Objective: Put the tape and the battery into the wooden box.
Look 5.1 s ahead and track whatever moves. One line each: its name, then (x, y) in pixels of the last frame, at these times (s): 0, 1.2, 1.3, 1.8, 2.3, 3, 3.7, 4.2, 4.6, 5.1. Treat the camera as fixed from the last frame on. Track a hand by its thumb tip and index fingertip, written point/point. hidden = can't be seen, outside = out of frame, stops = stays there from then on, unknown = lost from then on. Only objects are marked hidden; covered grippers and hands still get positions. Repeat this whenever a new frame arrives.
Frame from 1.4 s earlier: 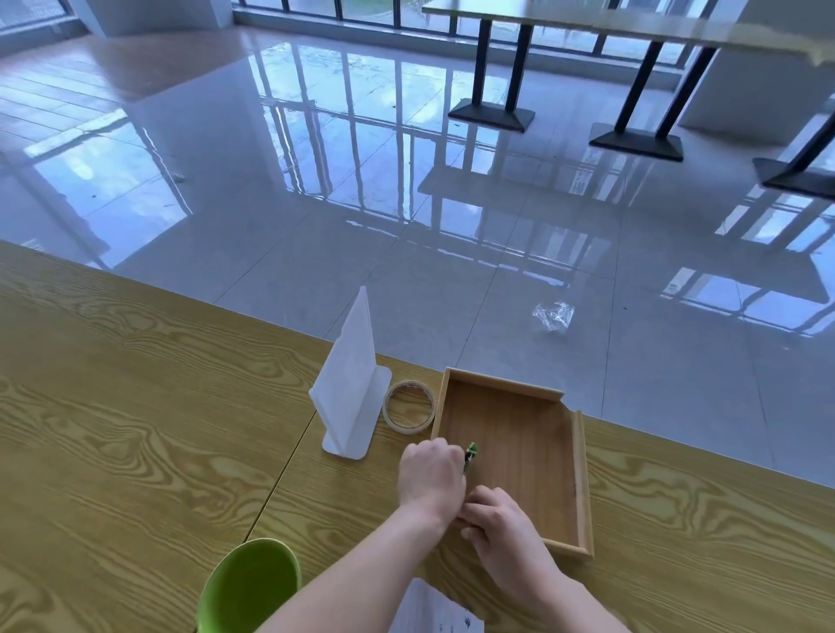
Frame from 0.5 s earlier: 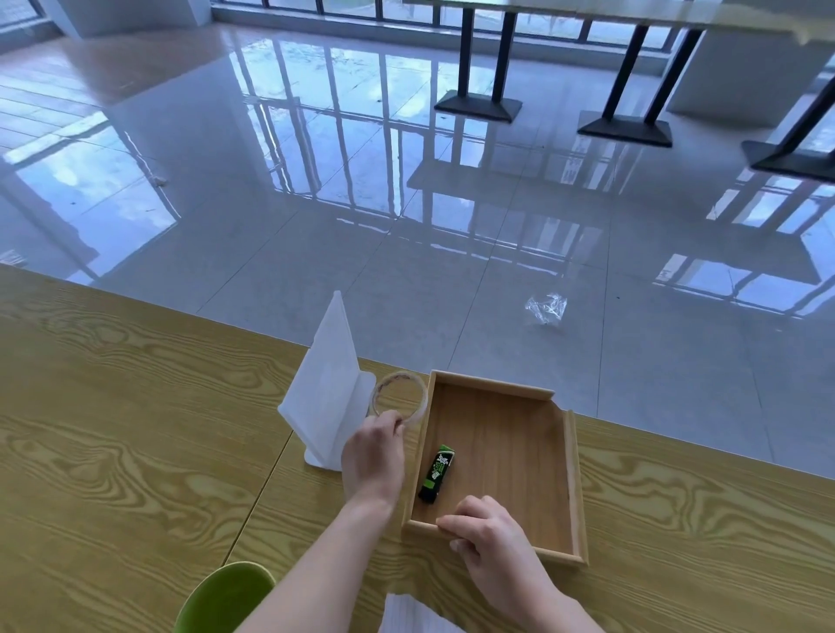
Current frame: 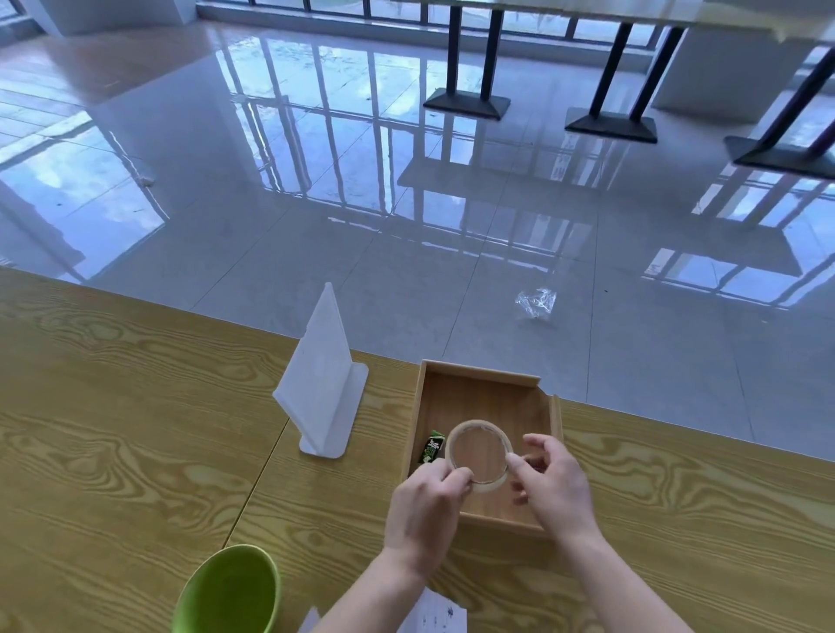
black and green battery: (432, 450) (426, 454) (426, 442) (371, 416) stops
roll of clear tape: (479, 456) (467, 475) (467, 477) (466, 464) (457, 446) (408, 423) stops
shallow wooden box: (485, 444) (485, 444) (485, 444) (485, 444) (485, 444) (485, 444) (452, 428) (428, 430) stops
left hand: (467, 497)/(467, 490) (443, 496)/(394, 447) (448, 502)/(396, 446) (446, 506)/(393, 447) (447, 507)/(394, 447) (446, 504)/(393, 446) (406, 480)/(362, 451) (363, 471)/(338, 457) stops
right hand: (511, 457)/(522, 443) (414, 474)/(430, 440) (415, 461)/(423, 424) (441, 500)/(463, 416) (443, 461)/(462, 410) (484, 454)/(495, 415) (516, 454)/(535, 440) (491, 455)/(511, 439) stops

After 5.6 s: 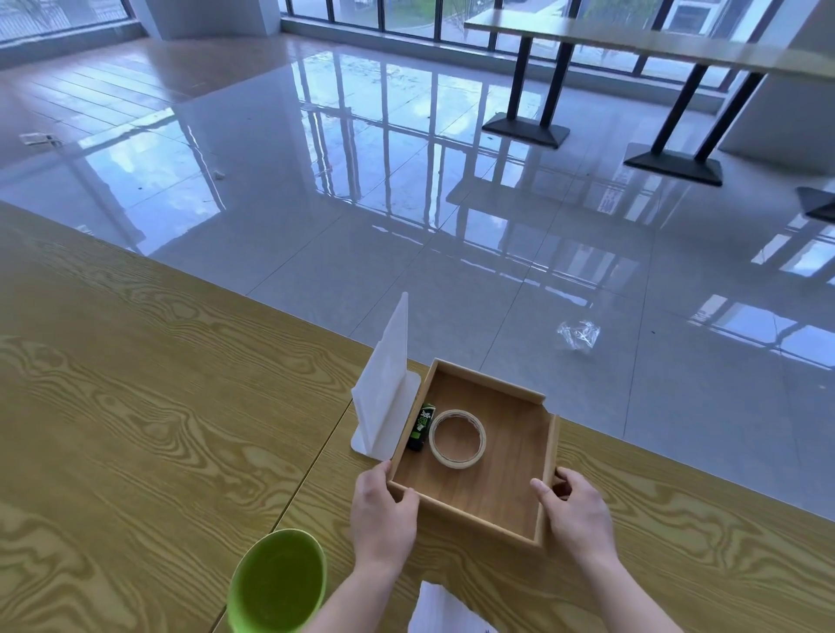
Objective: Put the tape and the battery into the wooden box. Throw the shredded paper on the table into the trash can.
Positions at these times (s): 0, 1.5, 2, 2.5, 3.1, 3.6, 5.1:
small folded paper scrap: outside outside outside outside (447, 627) outside outside
white paper scrap with writing: (446, 613) (446, 613) (435, 617) (478, 619) outside outside outside
left hand: (408, 485)/(388, 459) outside outside outside outside outside outside
right hand: (535, 479)/(557, 467) outside/(502, 593) outside/(463, 623) outside outside outside unknown

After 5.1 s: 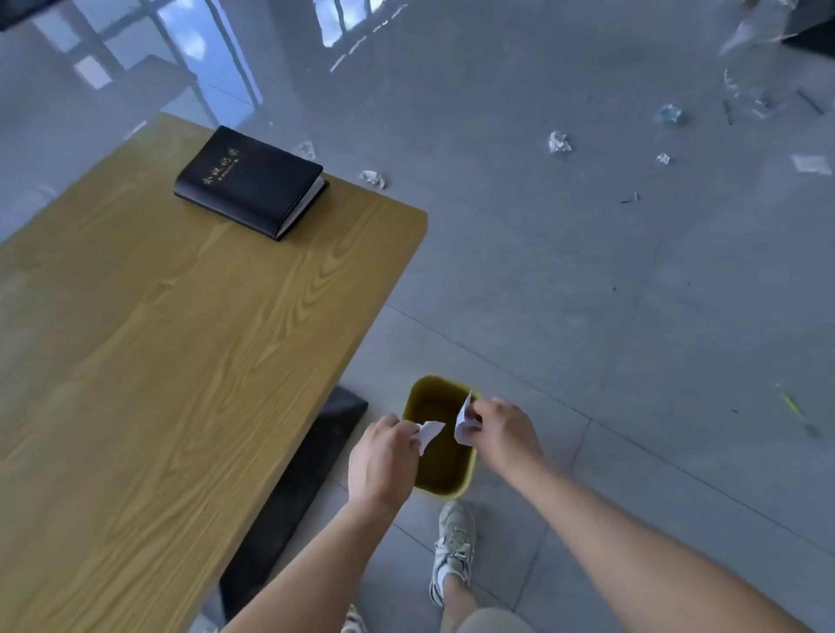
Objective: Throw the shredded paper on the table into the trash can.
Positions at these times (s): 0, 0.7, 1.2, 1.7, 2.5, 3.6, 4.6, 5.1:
small folded paper scrap: (428, 435) (438, 455) (421, 431) (436, 428) hidden hidden hidden hidden
white paper scrap with writing: (466, 420) (457, 434) (449, 429) hidden hidden hidden hidden hidden
left hand: (411, 429)/(417, 435) (418, 459)/(427, 461) (429, 456)/(433, 453) (416, 442)/(419, 449) (400, 434)/(397, 436) outside outside outside
right hand: (466, 424)/(470, 418) (461, 437)/(460, 434) (457, 427)/(459, 423) (451, 422)/(454, 415) (430, 419)/(433, 398) outside outside outside

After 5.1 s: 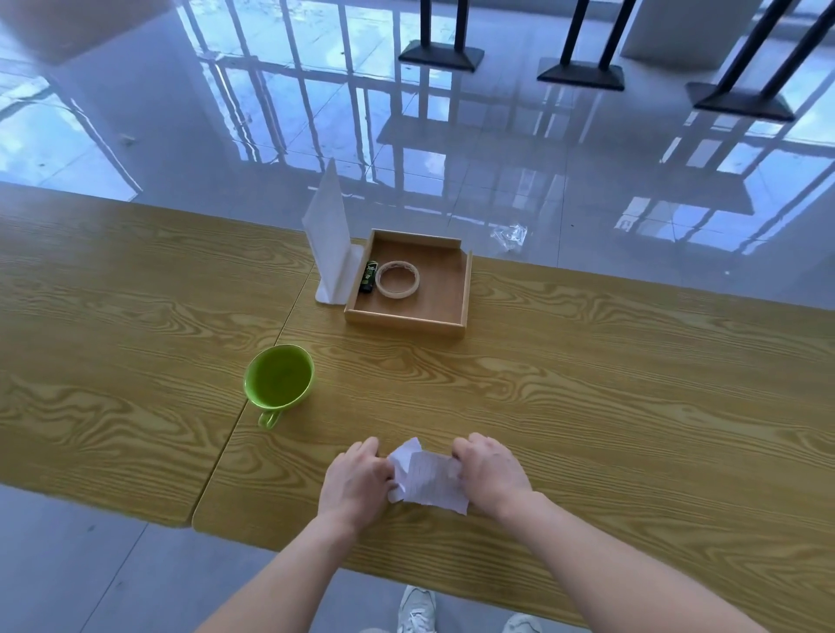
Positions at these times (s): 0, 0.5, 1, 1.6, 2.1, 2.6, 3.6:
creased white paper scrap: (403, 463) (427, 442) (513, 436) (700, 513) outside outside outside
square lined paper scrap: (437, 480) (484, 462) (555, 481) (716, 567) outside outside outside
left hand: (397, 474)/(388, 477) (414, 457)/(406, 458) (488, 450)/(477, 451) (640, 500)/(631, 503) outside outside outside
right hand: (469, 462)/(461, 464) (514, 442)/(504, 441) (587, 468)/(575, 463) (749, 561)/(733, 550) outside outside outside

